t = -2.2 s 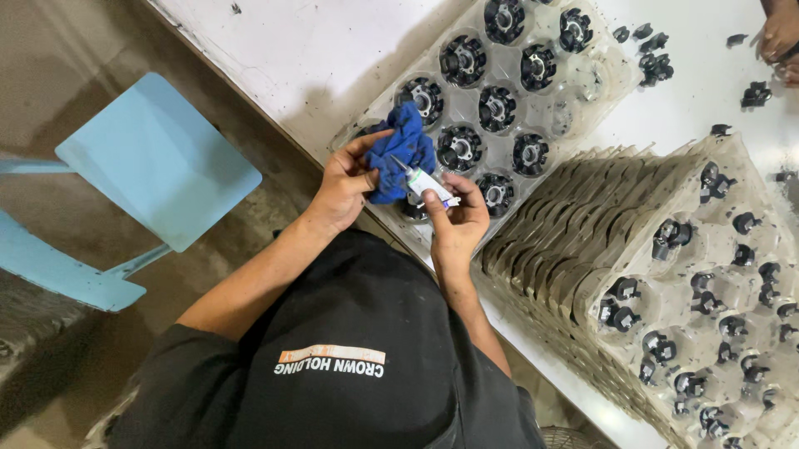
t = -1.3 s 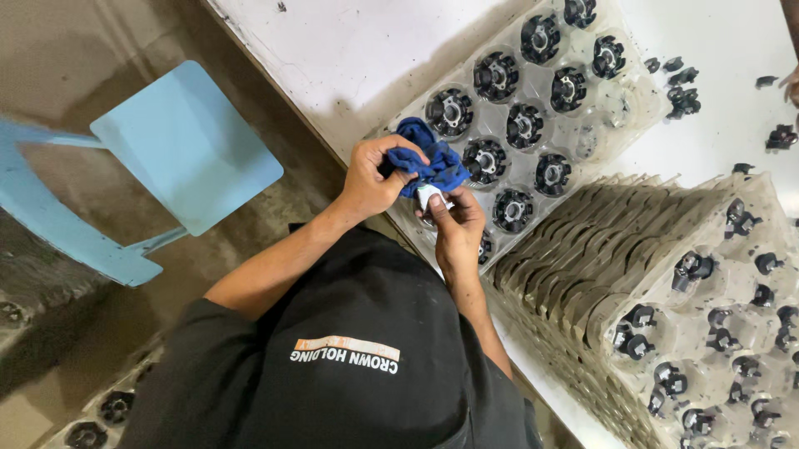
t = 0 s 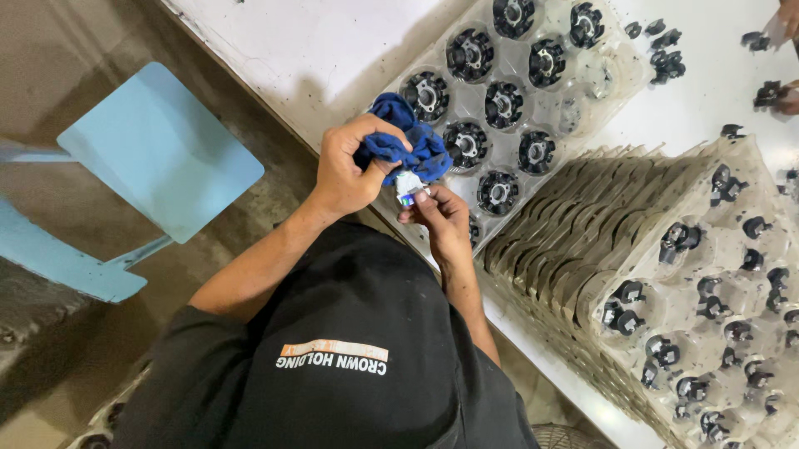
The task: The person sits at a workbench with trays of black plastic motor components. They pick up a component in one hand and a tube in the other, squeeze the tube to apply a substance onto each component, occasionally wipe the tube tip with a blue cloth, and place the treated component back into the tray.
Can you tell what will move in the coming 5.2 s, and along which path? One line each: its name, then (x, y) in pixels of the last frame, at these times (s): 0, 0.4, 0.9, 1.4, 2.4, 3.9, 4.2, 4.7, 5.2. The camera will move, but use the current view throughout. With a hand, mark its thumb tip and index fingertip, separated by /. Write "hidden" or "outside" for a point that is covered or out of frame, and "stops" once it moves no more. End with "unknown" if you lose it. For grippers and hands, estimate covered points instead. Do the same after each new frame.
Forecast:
blue cloth: (406, 143) (419, 153) (426, 165) (426, 166) (436, 159) (429, 158) (437, 174) (451, 170) (438, 151)
white adhesive tube with dark nozzle: (409, 186) (404, 202) (405, 213) (405, 212) (411, 208) (427, 197) (442, 198) (458, 196) (442, 181)
left hand: (392, 153)/(399, 147) (402, 156)/(408, 151) (414, 167)/(415, 164) (411, 166)/(417, 164) (420, 156)/(425, 155) (410, 141)/(415, 135) (407, 159)/(420, 154) (430, 157)/(436, 152) (414, 141)/(420, 131)
right hand: (419, 193)/(412, 196) (407, 227)/(409, 217) (402, 238)/(400, 227) (416, 222)/(392, 225) (415, 232)/(405, 223) (429, 228)/(472, 227) (440, 223)/(455, 223) (472, 215)/(480, 212) (473, 208)/(488, 194)

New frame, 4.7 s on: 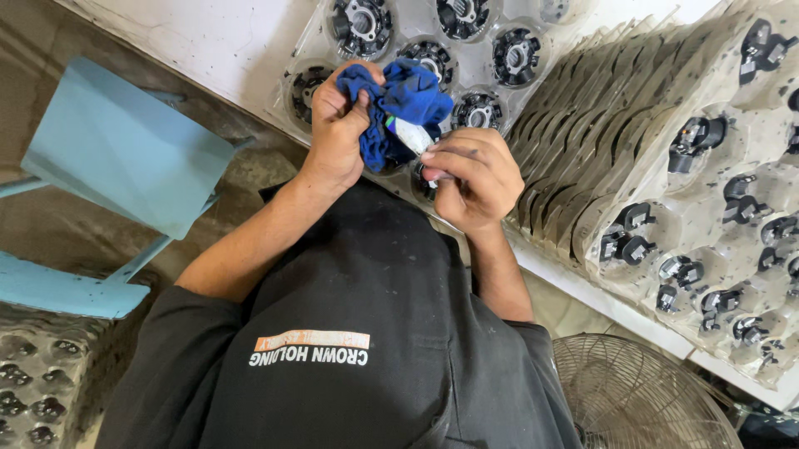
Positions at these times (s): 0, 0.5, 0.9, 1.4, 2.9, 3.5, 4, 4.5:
blue cloth: (397, 106) (375, 86) (382, 92) (368, 87) (220, 7) (242, 31) stops
white adhesive tube with dark nozzle: (412, 136) (395, 119) (410, 143) (399, 129) (446, 162) (604, 333) (689, 368) (709, 359)
left hand: (374, 93)/(377, 87) (349, 78)/(351, 65) (366, 114)/(378, 106) (360, 105)/(365, 100) (276, 44)/outside (525, 69)/(560, 38) (686, 166)/(729, 135) (715, 158)/(763, 142)
right hand: (430, 158)/(433, 154) (435, 146)/(452, 123) (428, 138)/(421, 122) (417, 126)/(412, 107) (468, 174)/(462, 155) (610, 348)/(629, 343) (688, 388)/(703, 385) (712, 378)/(727, 375)

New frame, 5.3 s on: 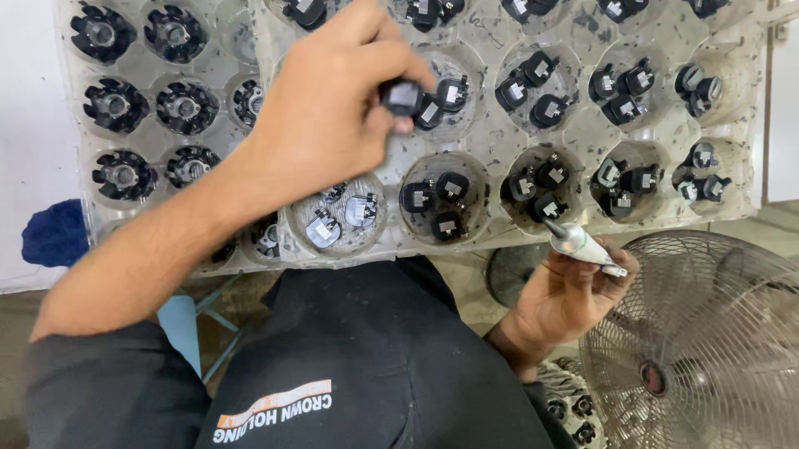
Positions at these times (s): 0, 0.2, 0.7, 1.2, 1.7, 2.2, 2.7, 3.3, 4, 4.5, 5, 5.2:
white adhesive tube with dark nozzle: (581, 246) (544, 243) (488, 259) (457, 251) (462, 254) (465, 252) (462, 262) (461, 274) (480, 281) (576, 281) (613, 258) (624, 253)
small black plastic component: (401, 97) (370, 182) (355, 210) (357, 209) (363, 211) (357, 209) (355, 219) (365, 251) (356, 264) (465, 65) hidden hidden
small black plastic component: (428, 114) (428, 114) (428, 114) (428, 114) (428, 114) (428, 114) (428, 114) (428, 114) (428, 114) (428, 114) (439, 130) (444, 137)
left hand: (376, 109)/(406, 83) (366, 205)/(364, 165) (358, 223)/(346, 185) (355, 223)/(354, 181) (360, 229)/(362, 182) (362, 222)/(358, 179) (375, 237)/(364, 185) (368, 273)/(383, 215) (360, 276)/(373, 222) (444, 50)/(454, 34) (451, 99)/(441, 77) (451, 112)/(440, 87)
right hand: (593, 274)/(615, 260) (563, 262)/(587, 252) (505, 278)/(538, 269) (470, 258)/(500, 270) (475, 250)/(501, 268) (481, 259)/(512, 275) (473, 271)/(505, 286) (483, 285)/(502, 307) (496, 287)/(530, 307) (590, 317)/(617, 308) (636, 288)/(649, 268) (647, 281)/(663, 260)

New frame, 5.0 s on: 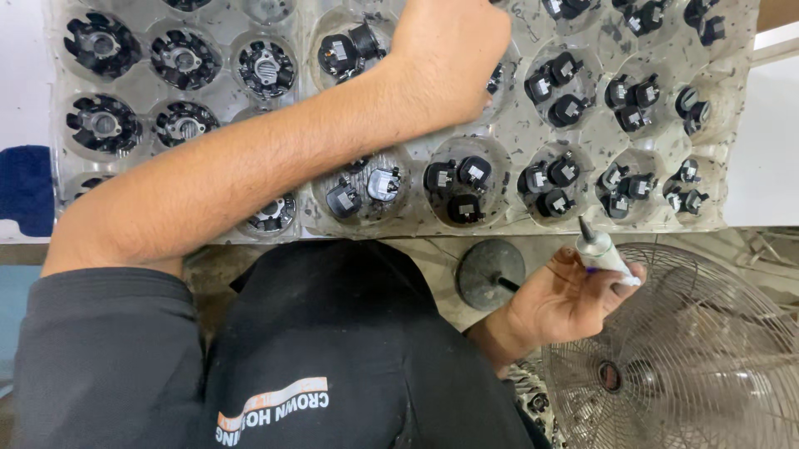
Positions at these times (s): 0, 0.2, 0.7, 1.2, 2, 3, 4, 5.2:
white adhesive tube with dark nozzle: (603, 254) (612, 251) (605, 255) (509, 256) (483, 257) (479, 261) (492, 267) (595, 307)
small black plastic component: (465, 106) (472, 114) (491, 136) (372, 204) (404, 196) (405, 194) (423, 224) (465, 98)
left hand: (467, 87)/(461, 62) (466, 99)/(459, 72) (467, 160)/(457, 123) (415, 217)/(397, 181) (396, 213)/(410, 166) (397, 218)/(414, 167) (410, 244)/(432, 201) (439, 107)/(490, 88)
right hand: (623, 283)/(635, 266) (632, 278)/(647, 259) (602, 279)/(622, 269) (521, 274)/(550, 277) (496, 270)/(524, 291) (487, 298)/(517, 300) (507, 281)/(535, 308) (606, 327)/(626, 340)

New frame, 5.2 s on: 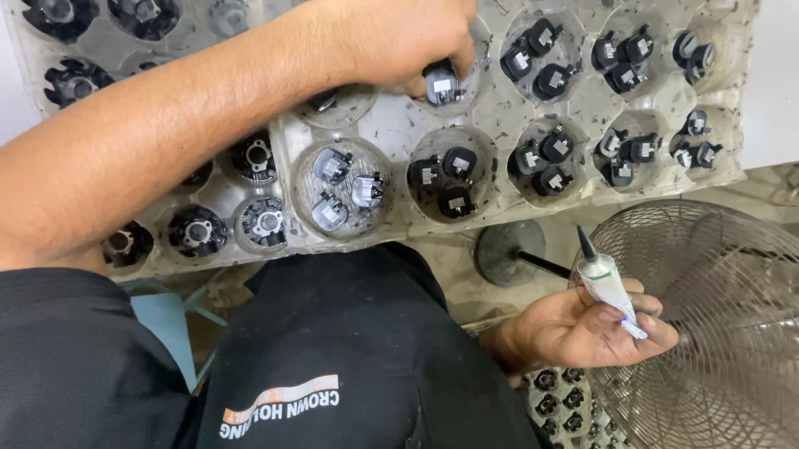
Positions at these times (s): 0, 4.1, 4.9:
white adhesive tube with dark nozzle: (604, 283) (641, 214) (558, 224)
small black plastic component: hidden outside (481, 212)
left hand: (416, 97)/(465, 69) (524, 38)/outside (468, 211)/(470, 171)
right hand: (617, 303)/(641, 313) (656, 232)/(681, 226) (564, 235)/(608, 241)

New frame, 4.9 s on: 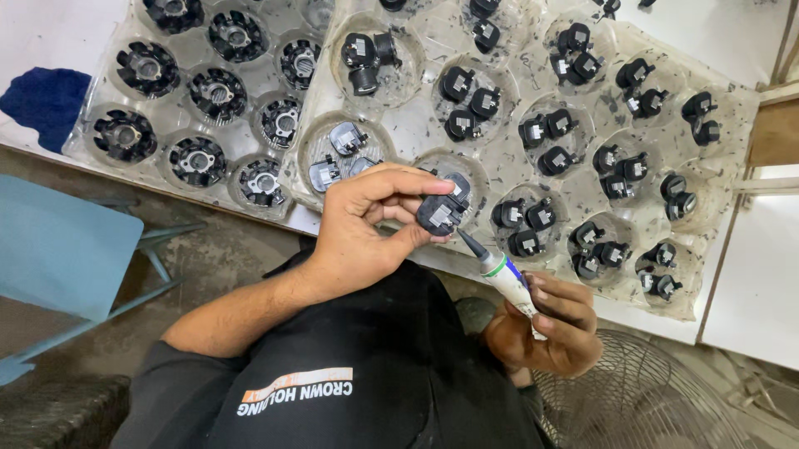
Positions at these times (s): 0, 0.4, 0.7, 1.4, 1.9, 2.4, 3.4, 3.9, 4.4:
white adhesive tube with dark nozzle: (507, 281) (505, 284) (505, 285) (512, 285) (508, 283) (503, 285) (555, 287) (550, 271) (583, 276)
small black plastic component: (438, 215) (444, 221) (444, 219) (443, 223) (450, 236) (444, 238) hidden hidden hidden
left hand: (433, 228)/(446, 189) (430, 236)/(453, 195) (438, 236)/(453, 193) (445, 243)/(453, 196) (438, 256)/(458, 216) (429, 247)/(458, 226) unknown
right hand: (509, 293)/(544, 313) (498, 305)/(537, 316) (514, 296)/(544, 318) (523, 300)/(550, 321) (513, 291)/(540, 317) (509, 299)/(538, 322) (564, 305)/(594, 320) (564, 290)/(595, 303) (602, 298)/(622, 304)

